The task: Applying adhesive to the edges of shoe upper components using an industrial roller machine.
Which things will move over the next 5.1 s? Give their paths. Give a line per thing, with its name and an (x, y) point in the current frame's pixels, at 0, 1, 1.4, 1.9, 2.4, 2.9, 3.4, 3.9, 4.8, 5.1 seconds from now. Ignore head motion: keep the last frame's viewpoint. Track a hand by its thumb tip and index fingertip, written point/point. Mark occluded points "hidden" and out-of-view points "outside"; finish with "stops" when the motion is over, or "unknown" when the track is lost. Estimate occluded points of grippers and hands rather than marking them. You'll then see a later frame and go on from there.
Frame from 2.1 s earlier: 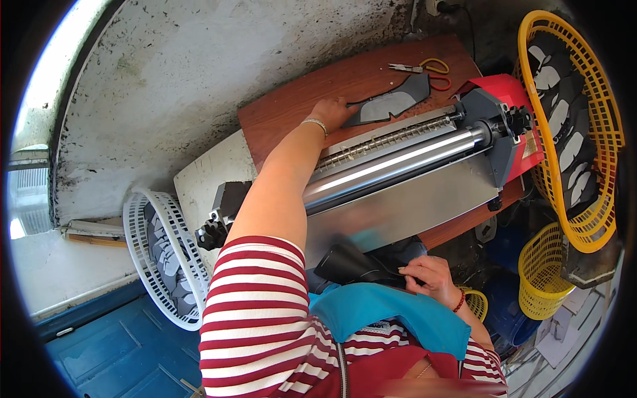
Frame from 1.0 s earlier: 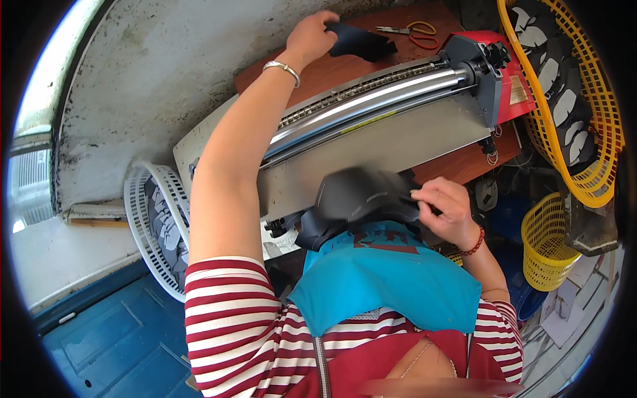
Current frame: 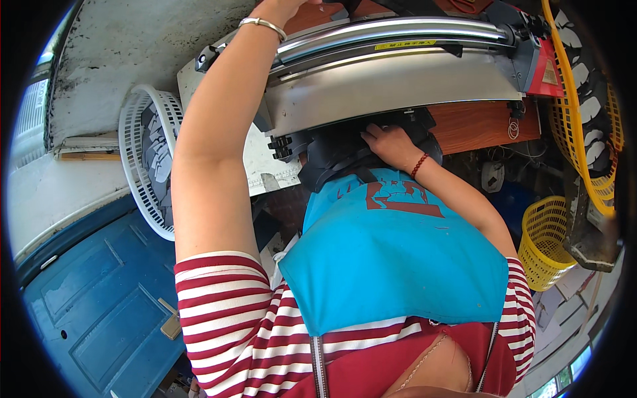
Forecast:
black shoe upper piece: (358, 147) (455, 57) hidden hidden hidden hidden hidden hidden hidden hidden
black shoe upper piece: hidden (334, 155) (368, 119) (449, 60) outside hidden hidden hidden hidden hidden
black shoe upper piece: hidden hidden hidden hidden (334, 146) (442, 63) outside hidden hidden hidden
black shoe upper piece: hidden hidden hidden hidden hidden hidden (355, 146) (420, 62) hidden hidden
black shoe upper piece: hidden hidden hidden hidden hidden hidden hidden hidden (380, 122) (428, 65)
bunch of black shoe upper pieces: hidden (342, 12) (342, 10) (341, 8) (340, 5) (290, 16) (335, 0) (308, 8) (345, 3) (302, 11)
left hand: outside outside outside (343, 13)/(333, 13) outside (357, 22)/(344, 25) outside (355, 19)/(352, 20) (333, 3)/(347, 1) (359, 16)/(346, 23)
right hand: (371, 145)/(364, 136) (352, 163)/(348, 154) (438, 144)/(423, 133) (354, 152)/(345, 141) (382, 159)/(369, 149) (399, 120)/(389, 108) (375, 147)/(369, 139) (432, 86)/(428, 74) (437, 146)/(434, 134) (417, 94)/(413, 83)

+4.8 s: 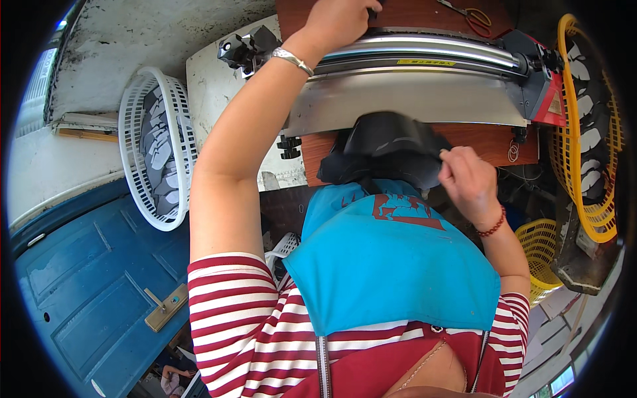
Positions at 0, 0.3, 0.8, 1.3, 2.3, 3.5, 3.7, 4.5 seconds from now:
black shoe upper piece: (393, 134) (445, 84) (438, 16) hidden hidden hidden hidden hidden
black shoe upper piece: hidden hidden (361, 155) (435, 84) hidden hidden hidden hidden
bunch of black shoe upper pieces: (372, 12) (326, 12) (373, 15) (324, 8) outside hidden hidden hidden
black shoe upper piece: hidden hidden hidden hidden (362, 150) (402, 115) (411, 78) hidden
left hand: (360, 10)/(375, 10) (382, 26)/(368, 30) outside (378, 31)/(375, 33) outside (273, 33)/(283, 15) (388, 24)/(372, 30) outside
right hand: (445, 164)/(445, 153) (431, 111)/(429, 100) (378, 162)/(373, 153) (441, 118)/(437, 102) (387, 173)/(379, 156) (452, 151)/(446, 138) (436, 109)/(432, 94) (394, 170)/(390, 163)

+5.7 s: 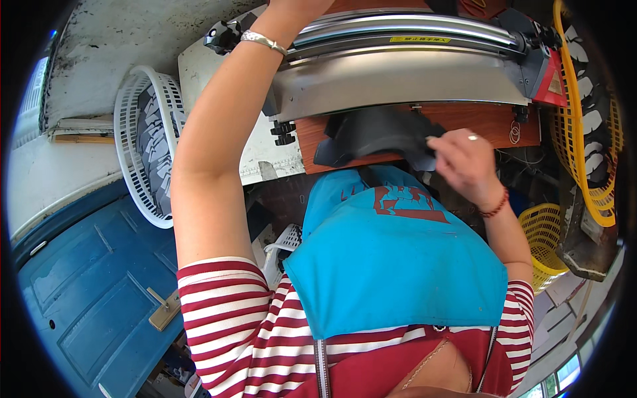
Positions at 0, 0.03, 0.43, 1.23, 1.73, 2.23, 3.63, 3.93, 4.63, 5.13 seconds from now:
black shoe upper piece: (388, 129) (394, 119) (461, 69) hidden hidden hidden hidden hidden hidden hidden
black shoe upper piece: hidden hidden (362, 127) (410, 103) (469, 67) (446, 0) hidden hidden hidden hidden
black shoe upper piece: hidden hidden hidden (374, 132) (374, 132) (370, 127) (448, 57) (471, 58) hidden hidden
bunch of black shoe upper pieces: hidden hidden hidden hidden hidden outside outside outside outside (90, 112)
left hand: outside outside (377, 6)/(367, 2) (366, 0)/outside outside outside (379, 4)/(377, 8) outside outside (94, 90)/(90, 96)
right hand: (433, 149)/(428, 139) (452, 144)/(448, 132) (396, 142)/(391, 129) (464, 142)/(457, 126) (382, 149)/(375, 136) (403, 154)/(398, 147) (470, 103)/(465, 91) (447, 114)/(445, 106) (416, 132)/(411, 127) (392, 134)/(388, 129)

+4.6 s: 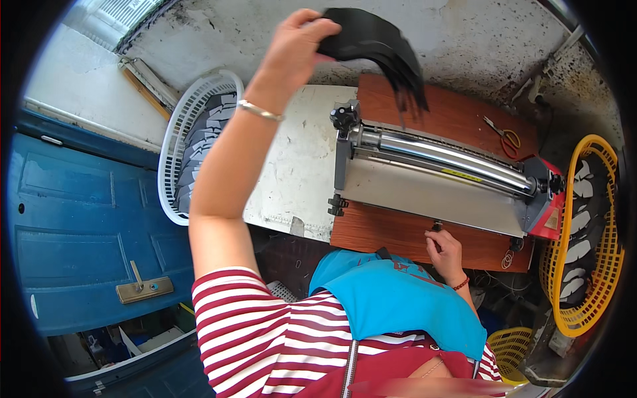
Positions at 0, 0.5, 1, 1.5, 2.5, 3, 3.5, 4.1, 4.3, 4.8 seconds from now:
bunch of black shoe upper pieces: (376, 45) (176, 83) hidden hidden hidden hidden hidden hidden hidden hidden
stack of black and grey shoe uppers: hidden hidden (579, 252) (579, 252) (571, 252) (599, 248) (567, 275) (564, 288) (564, 292) (569, 273)
left hand: (333, 22)/(329, 19) (190, 67)/(184, 69) (239, 75)/(241, 69) (560, 137)/(563, 136) (568, 257)/(566, 239) (603, 250)/(606, 230) (566, 272)/(576, 250) (562, 286)/(566, 255) (558, 294)/(568, 261) (570, 276)/(568, 253)
right hand: (429, 241)/(427, 236) (410, 237)/(409, 232) (435, 241)/(435, 236) (557, 290)/(561, 286) (567, 310)/(573, 307) stops

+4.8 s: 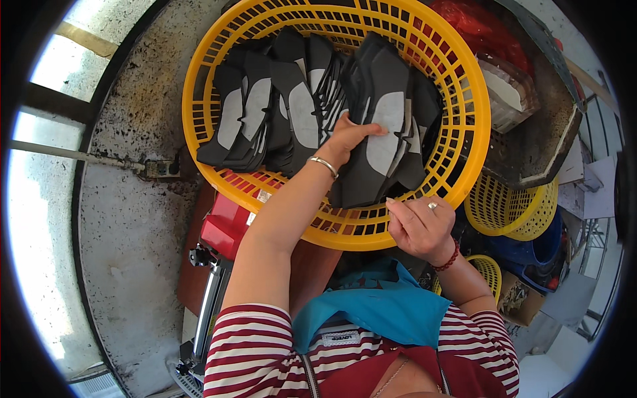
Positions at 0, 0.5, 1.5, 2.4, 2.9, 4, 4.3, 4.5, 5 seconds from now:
stack of black and grey shoe uppers: (380, 127) (301, 97) (267, 390) (257, 383) (270, 358) (274, 338) (260, 356) (254, 357) (262, 352)
left hand: (381, 131)/(356, 118) (302, 97)/(303, 93) (275, 372)/(261, 343) (271, 388)/(264, 352) (289, 367)/(253, 347) (291, 338)/(290, 330) (292, 350)/(287, 341) (286, 351)/(279, 341) (266, 334)/(260, 329)
right hand: (395, 208)/(393, 201) (392, 207)/(391, 202) (305, 360)/(305, 339) (299, 362)/(290, 352) (303, 347)/(296, 340) (310, 289)/(309, 289) (281, 333)/(276, 322) (281, 339)/(274, 330) (283, 338)/(271, 333)

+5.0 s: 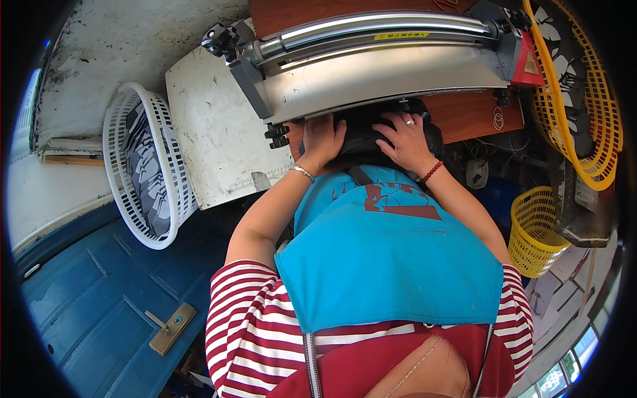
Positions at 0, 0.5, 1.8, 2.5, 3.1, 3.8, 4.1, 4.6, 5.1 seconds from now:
black shoe upper piece: hidden hidden hidden (357, 129) (436, 56) outside outside hidden hidden
black shoe upper piece: hidden hidden hidden hidden hidden (348, 128) (394, 72) (448, 49) (386, 1)
left hand: (342, 124)/(332, 114) (349, 153)/(355, 134) (351, 21)/(347, 13) outside (338, 1)/outside outside (351, 7)/(344, 9) outside outside
right hand: (380, 144)/(376, 126) (384, 163)/(382, 137) (417, 74)/(415, 61) (417, 142)/(416, 133) (375, 128)/(370, 117) (371, 131)/(372, 132) (441, 102)/(448, 103) (370, 120)/(369, 114) (369, 135)/(369, 124)

